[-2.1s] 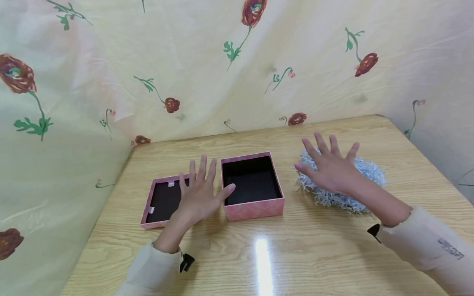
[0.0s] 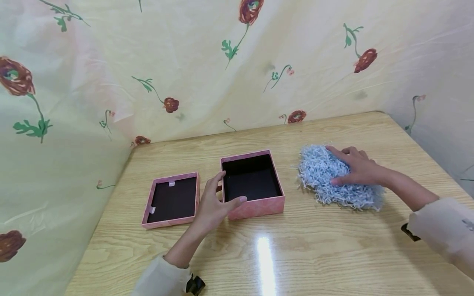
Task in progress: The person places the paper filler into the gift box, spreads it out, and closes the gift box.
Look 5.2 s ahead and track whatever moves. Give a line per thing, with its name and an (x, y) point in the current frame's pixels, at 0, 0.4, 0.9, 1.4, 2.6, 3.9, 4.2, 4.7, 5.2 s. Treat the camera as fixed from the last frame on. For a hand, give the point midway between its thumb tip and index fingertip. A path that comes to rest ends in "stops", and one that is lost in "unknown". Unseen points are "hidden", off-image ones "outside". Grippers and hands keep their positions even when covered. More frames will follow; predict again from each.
light blue shredded paper filler: (339, 178) (338, 179) (339, 179) (341, 177) (346, 172) (349, 147) (349, 143) (342, 136) (335, 135)
right hand: (336, 163) (338, 171) (341, 173) (345, 170) (351, 158) (356, 134) (355, 130) (348, 123) (340, 122)

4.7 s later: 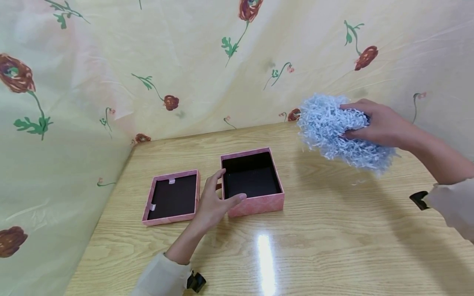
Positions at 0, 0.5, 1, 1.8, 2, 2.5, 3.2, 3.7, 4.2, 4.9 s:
light blue shredded paper filler: (342, 134) (335, 132) (329, 133) (318, 135) (315, 135) (306, 136) (291, 137) (284, 137) (273, 140) (255, 155)
right hand: (348, 121) (340, 120) (334, 122) (322, 124) (320, 125) (311, 126) (296, 127) (288, 127) (277, 131) (259, 145)

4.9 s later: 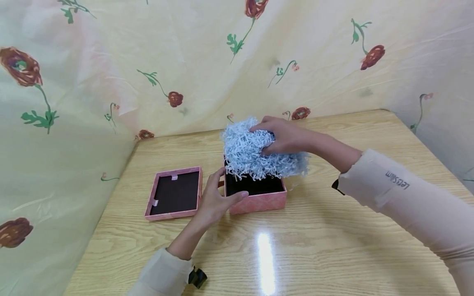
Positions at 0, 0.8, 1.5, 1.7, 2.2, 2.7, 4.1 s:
light blue shredded paper filler: (259, 153) (251, 163) (248, 167) (247, 168) (245, 170) (244, 171) (243, 174)
right hand: (263, 143) (253, 156) (251, 163) (251, 168) (253, 176) (251, 172) (244, 173)

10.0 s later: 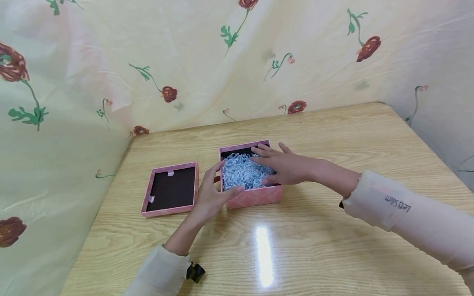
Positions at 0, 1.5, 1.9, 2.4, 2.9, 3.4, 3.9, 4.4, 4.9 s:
left hand: (240, 173) (240, 173) (240, 172) (233, 172) (219, 174) (205, 172) (197, 171) (186, 170) (177, 169)

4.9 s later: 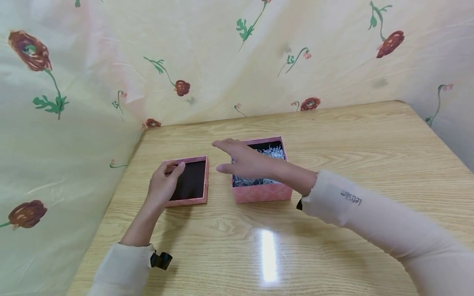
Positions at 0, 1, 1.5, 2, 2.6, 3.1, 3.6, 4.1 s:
left hand: (189, 163) (165, 163) (162, 170) (166, 174) (172, 179) stops
right hand: (222, 155) (198, 171) (201, 176) (206, 175) (199, 186) stops

